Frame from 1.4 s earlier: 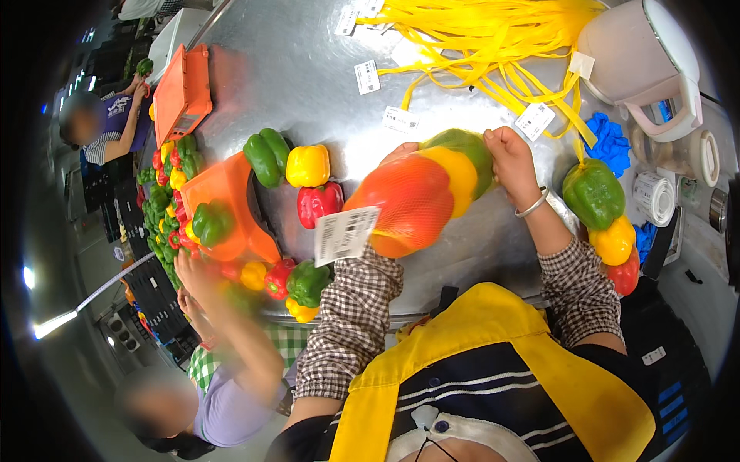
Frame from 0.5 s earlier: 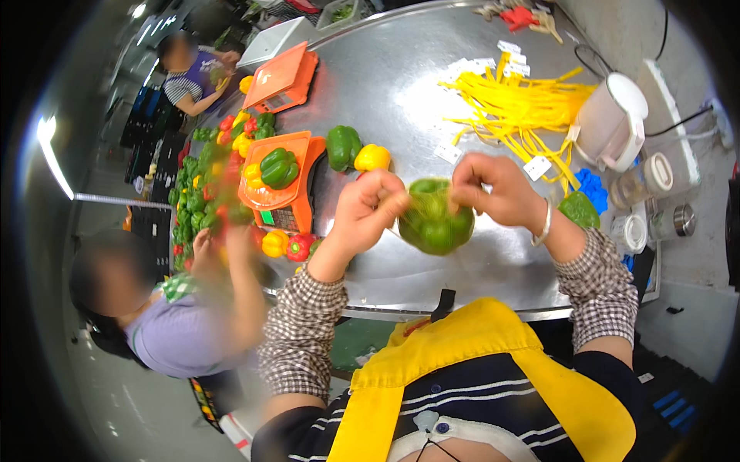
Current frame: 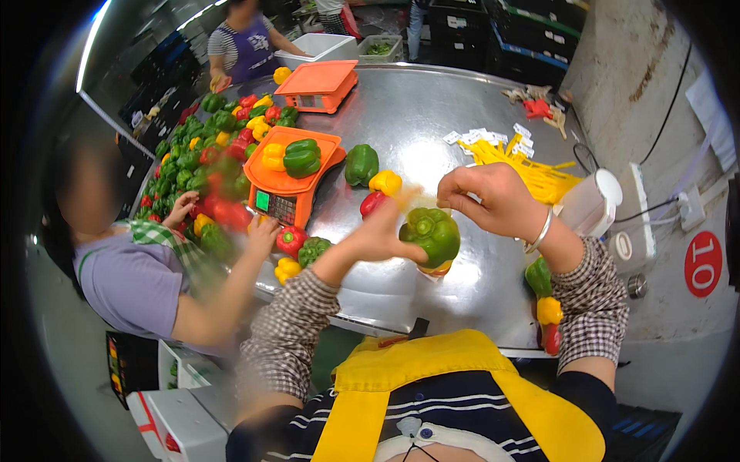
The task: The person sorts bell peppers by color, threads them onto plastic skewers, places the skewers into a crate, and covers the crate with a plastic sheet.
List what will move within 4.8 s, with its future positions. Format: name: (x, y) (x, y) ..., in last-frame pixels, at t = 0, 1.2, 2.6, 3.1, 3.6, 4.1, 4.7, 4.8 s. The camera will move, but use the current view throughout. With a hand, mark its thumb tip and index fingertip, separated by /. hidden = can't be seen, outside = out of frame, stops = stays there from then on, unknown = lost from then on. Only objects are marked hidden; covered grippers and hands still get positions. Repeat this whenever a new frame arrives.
net bag of three peppers: (431, 239) (450, 227) (418, 257) (448, 256) (460, 259) (442, 249) (438, 256) (433, 257)
left hand: (425, 251)/(425, 191) (461, 275)/(452, 237) (404, 253)/(404, 257) (430, 244)/(428, 241) (433, 259)/(435, 250) (418, 223)/(420, 217) (418, 224)/(419, 226) (416, 223)/(417, 225)
right hand: (447, 201)/(449, 196) (456, 176)/(466, 192) (426, 266)/(427, 262) (448, 239)/(444, 232) (447, 228)/(443, 223) (438, 224)/(434, 211) (436, 233)/(437, 225) (437, 238)/(435, 230)

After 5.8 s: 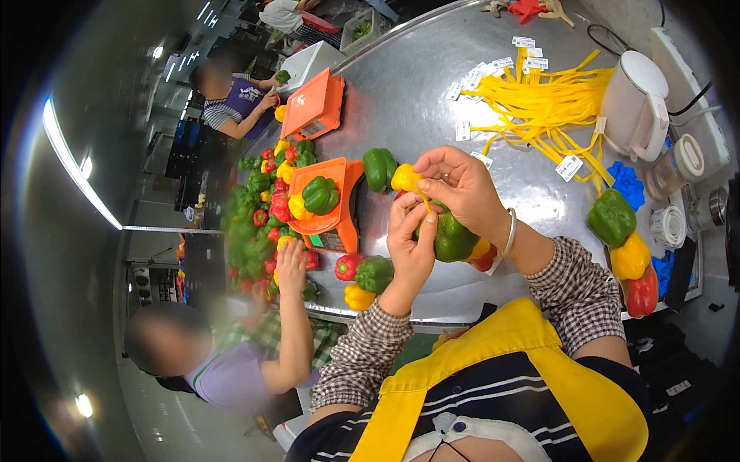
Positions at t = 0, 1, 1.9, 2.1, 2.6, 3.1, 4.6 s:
net bag of three peppers: (461, 241) (475, 199) (470, 249) (491, 257) (562, 253) (580, 234) (580, 234)
net bag of three peppers: (627, 251) (627, 251) (604, 259) (579, 259) (616, 240) (624, 243) (618, 228)
left hand: (434, 213)/(436, 207) (481, 220)/(463, 190) (448, 252)/(477, 233) (479, 253)/(497, 241) (564, 252)/(564, 244) (526, 345)/(539, 329) (432, 300)/(430, 286)
right hand: (422, 183)/(417, 170) (466, 118)/(453, 124) (600, 250)/(601, 217) (581, 241)/(575, 223) (611, 229)/(623, 201) (619, 201)/(628, 178) (618, 204)/(620, 179)

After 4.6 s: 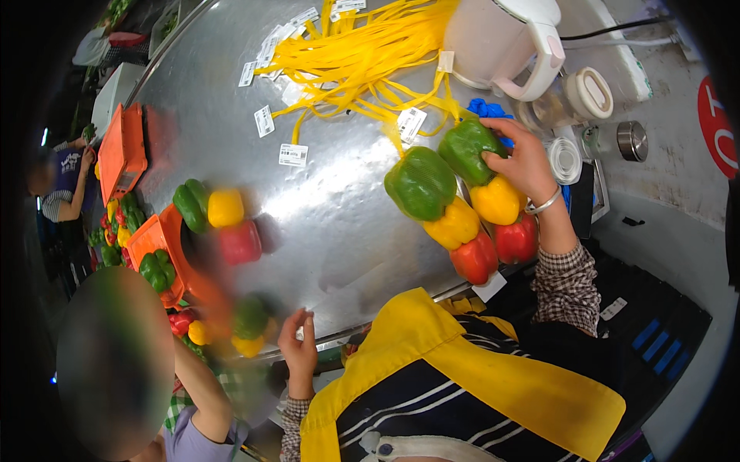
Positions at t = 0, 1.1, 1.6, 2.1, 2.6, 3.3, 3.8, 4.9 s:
red bell pepper: (239, 243) (252, 245) (292, 249) (287, 255) stops
yellow bell pepper: (225, 208) (248, 196) (318, 206) stops
green bell pepper: (192, 204) (192, 204) (192, 204) (202, 202) (238, 233) (193, 242) stops
yellow mesh sleeve with label: hidden (311, 111) (311, 111) (316, 117) (263, 138) (320, 283) (276, 377) (296, 356)
left hand: (309, 321)/(300, 308) (274, 246)/(235, 232) (302, 242)/(273, 209) (226, 206)/(186, 202) (251, 245)/(223, 215) (287, 345)/(286, 339) (247, 364)/(240, 365) (247, 350)/(253, 348)
right hand: (487, 156)/(485, 124) (251, 210)/(235, 179) (325, 228)/(302, 202) (320, 121)/(315, 120) (265, 149)/(272, 144) (446, 74)/(432, 82) (365, 300)/(351, 294) (291, 324)/(294, 323)

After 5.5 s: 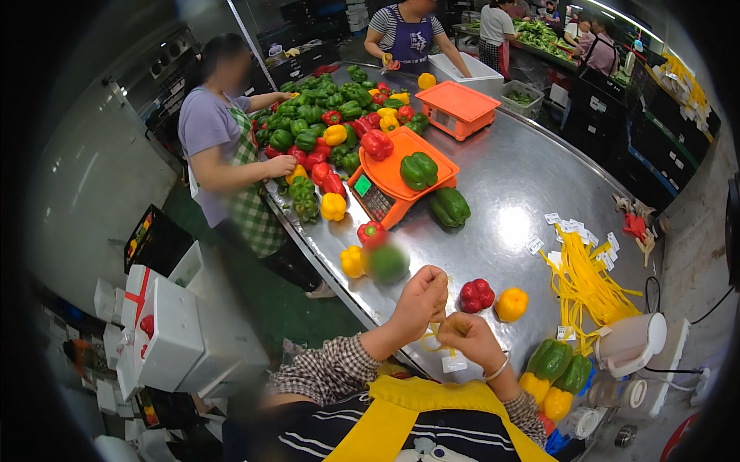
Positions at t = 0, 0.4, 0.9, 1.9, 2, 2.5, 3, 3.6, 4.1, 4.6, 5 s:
green bell pepper: (449, 207) (449, 207) (449, 207) (449, 207) (449, 207) (450, 202) (473, 239) (495, 255) stops
yellow mesh sleeve with label: (435, 329) (464, 315) (458, 303) (461, 296) (463, 293) (451, 216) (470, 254) (487, 260) (470, 310) (470, 299) (468, 302)
left hand: (446, 279)/(445, 281) (444, 276)/(443, 279) (439, 285)/(440, 282) (452, 285)/(447, 282) (450, 276)/(445, 273) (429, 199)/(435, 210) (454, 234)/(455, 237) (472, 233)/(474, 237) (459, 278)/(466, 278) (461, 274)/(460, 277) (470, 278)/(470, 280)
right hand: (444, 335)/(442, 330) (473, 308)/(464, 307) (477, 303)/(467, 305) (489, 285)/(484, 286) (488, 279)/(484, 282) (464, 195)/(471, 201) (480, 243)/(490, 239) (497, 265)/(490, 263) (496, 314)/(486, 311) (491, 304)/(489, 310) (492, 305)/(486, 311)

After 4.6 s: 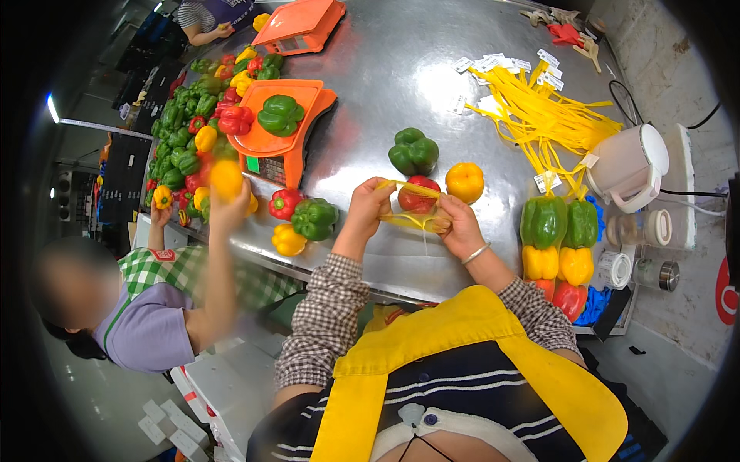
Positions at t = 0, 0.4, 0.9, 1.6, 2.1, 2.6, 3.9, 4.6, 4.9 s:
red bell pepper: (419, 195) (419, 198) (422, 209) (466, 172) (469, 182) (385, 139) (449, 249) (441, 264) (435, 274)
yellow bell pepper: (465, 182) (465, 182) (465, 182) (462, 197) (436, 184) (401, 167) (445, 215) (439, 259) (432, 302)
green bell pepper: (413, 152) (413, 152) (413, 152) (413, 152) (413, 152) hidden (428, 167) (418, 268) (434, 281)
yellow mesh sleeve with label: (414, 208) (419, 209) (422, 215) (464, 183) (465, 187) (395, 152) (441, 201) (416, 265) (435, 266)
left hand: (391, 186)/(393, 189) (407, 180)/(410, 181) (406, 190)/(410, 194) (441, 160)/(448, 162) (444, 178)/(444, 180) (372, 129)/(379, 134) (394, 130)/(398, 139) (296, 294)/(297, 195) (448, 248)/(463, 223)
right hand: (443, 197)/(443, 205) (447, 195)/(444, 204) (447, 194)/(442, 210) (483, 146)/(483, 165) (483, 166)/(480, 177) (414, 115)/(420, 133) (446, 122)/(442, 130) (465, 270)/(475, 261) (434, 221)/(438, 209)

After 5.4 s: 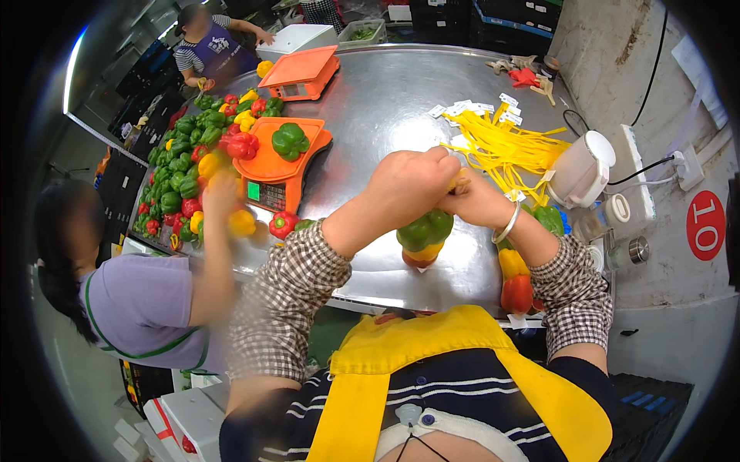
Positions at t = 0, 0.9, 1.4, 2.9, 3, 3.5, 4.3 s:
red bell pepper: (419, 259) (369, 280) (373, 278) (405, 240) (403, 238) (405, 265) hidden
yellow bell pepper: (422, 249) (387, 242) (389, 248) (407, 233) (407, 228) (406, 253) (394, 259)
green bell pepper: (424, 229) (401, 199) (405, 210) (404, 209) (412, 201) (398, 228) (379, 210)
yellow mesh sleeve with label: (424, 237) (391, 230) (396, 237) (408, 216) (412, 211) (402, 238) (378, 219)
left hand: (443, 184)/(439, 177) (401, 259)/(383, 195) (399, 271)/(381, 205) (371, 220)/(369, 209) (374, 194)/(374, 186) (386, 188)/(384, 206) (369, 220)/(375, 223)
right hand: (426, 203)/(422, 199) (446, 136)/(440, 149) (441, 158)/(437, 172) (414, 188)/(424, 180) (427, 177)/(435, 170) (396, 199)/(397, 192) (391, 234)/(393, 234)

